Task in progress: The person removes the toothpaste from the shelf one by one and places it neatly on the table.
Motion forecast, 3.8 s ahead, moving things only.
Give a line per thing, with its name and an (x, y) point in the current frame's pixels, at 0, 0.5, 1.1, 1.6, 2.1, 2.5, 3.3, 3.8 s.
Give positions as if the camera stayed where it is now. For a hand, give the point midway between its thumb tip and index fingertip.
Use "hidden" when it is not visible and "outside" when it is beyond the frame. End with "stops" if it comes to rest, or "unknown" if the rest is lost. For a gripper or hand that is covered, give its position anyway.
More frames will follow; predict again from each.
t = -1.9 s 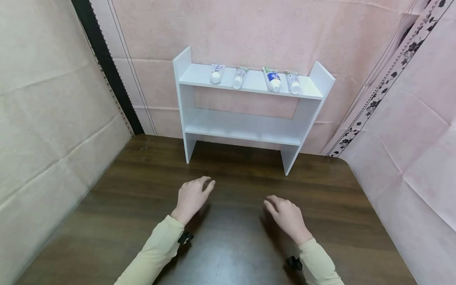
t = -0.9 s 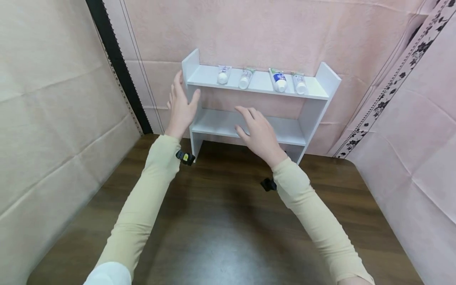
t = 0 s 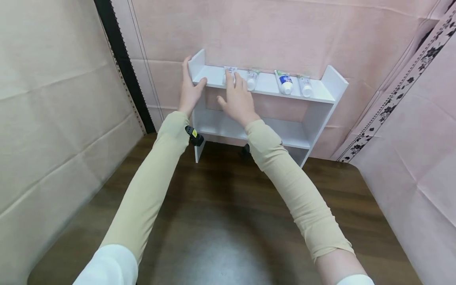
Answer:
white toothpaste tube with blue lettering: (229, 74) (225, 79) (222, 80) (223, 81) (225, 95) (230, 120) (224, 180) (219, 188)
right hand: (220, 83) (222, 83) (221, 84) (223, 91) (226, 105) (232, 128) (222, 180) (209, 196)

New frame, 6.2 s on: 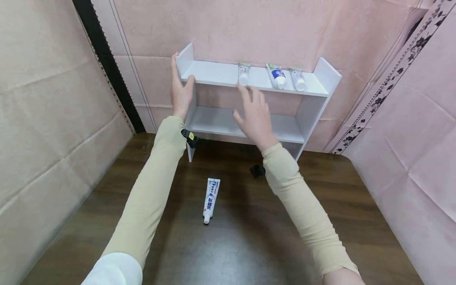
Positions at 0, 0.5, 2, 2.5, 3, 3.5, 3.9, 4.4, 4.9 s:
white toothpaste tube with green end: (244, 74) (244, 74) (246, 82) (247, 90) (249, 95) (249, 127) (248, 172) (242, 189) (237, 197)
right hand: (233, 99) (238, 76) (243, 87) (243, 99) (245, 106) (250, 132) (246, 172) (240, 191) (233, 202)

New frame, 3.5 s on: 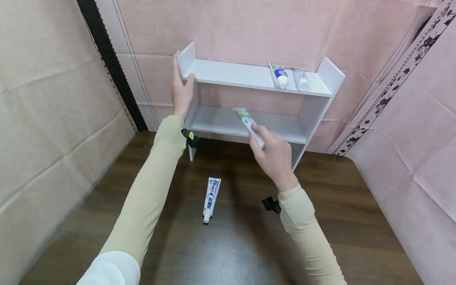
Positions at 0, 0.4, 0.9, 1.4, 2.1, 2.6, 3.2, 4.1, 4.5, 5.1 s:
white toothpaste tube with green end: (250, 127) (248, 172) (242, 189) (238, 197) (236, 200) stops
right hand: (251, 132) (246, 172) (241, 191) (234, 202) (231, 208) (233, 207) (236, 199) (271, 94) (277, 85) (277, 80)

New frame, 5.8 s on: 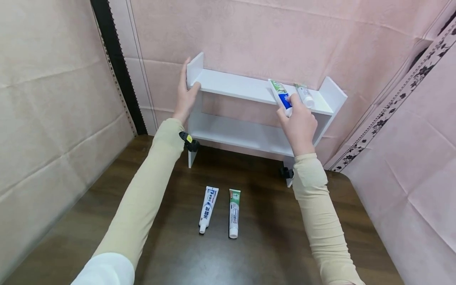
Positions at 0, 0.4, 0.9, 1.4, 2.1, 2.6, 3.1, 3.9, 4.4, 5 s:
blue and green toothpaste tube: (282, 97) (282, 97) (283, 97) (284, 99) (287, 112) (291, 123) (294, 147) (279, 187) (271, 198) (266, 204)
right hand: (284, 104) (284, 104) (284, 105) (284, 107) (288, 122) (292, 133) (297, 154) (281, 188) (272, 200) (264, 208)

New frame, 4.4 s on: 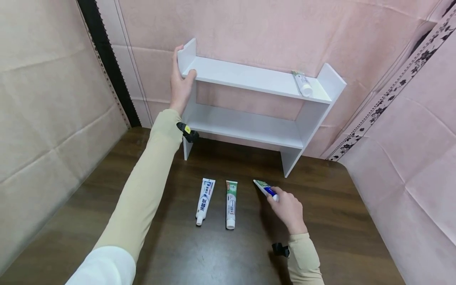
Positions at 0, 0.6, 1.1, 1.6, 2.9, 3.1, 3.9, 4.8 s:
blue and green toothpaste tube: (267, 190) (262, 196) (262, 202) stops
right hand: (268, 193) (261, 200) (259, 204) (260, 203) (298, 96) (296, 90) (300, 92) (301, 96)

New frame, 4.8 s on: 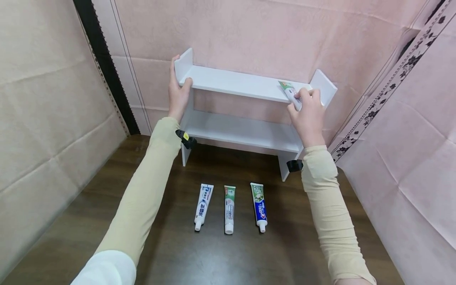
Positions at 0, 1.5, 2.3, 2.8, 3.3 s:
white toothpaste tube with green end: (291, 95) (298, 122) (281, 188) (285, 200) (285, 201)
right hand: (294, 100) (299, 133) (283, 193) (284, 206) (283, 207)

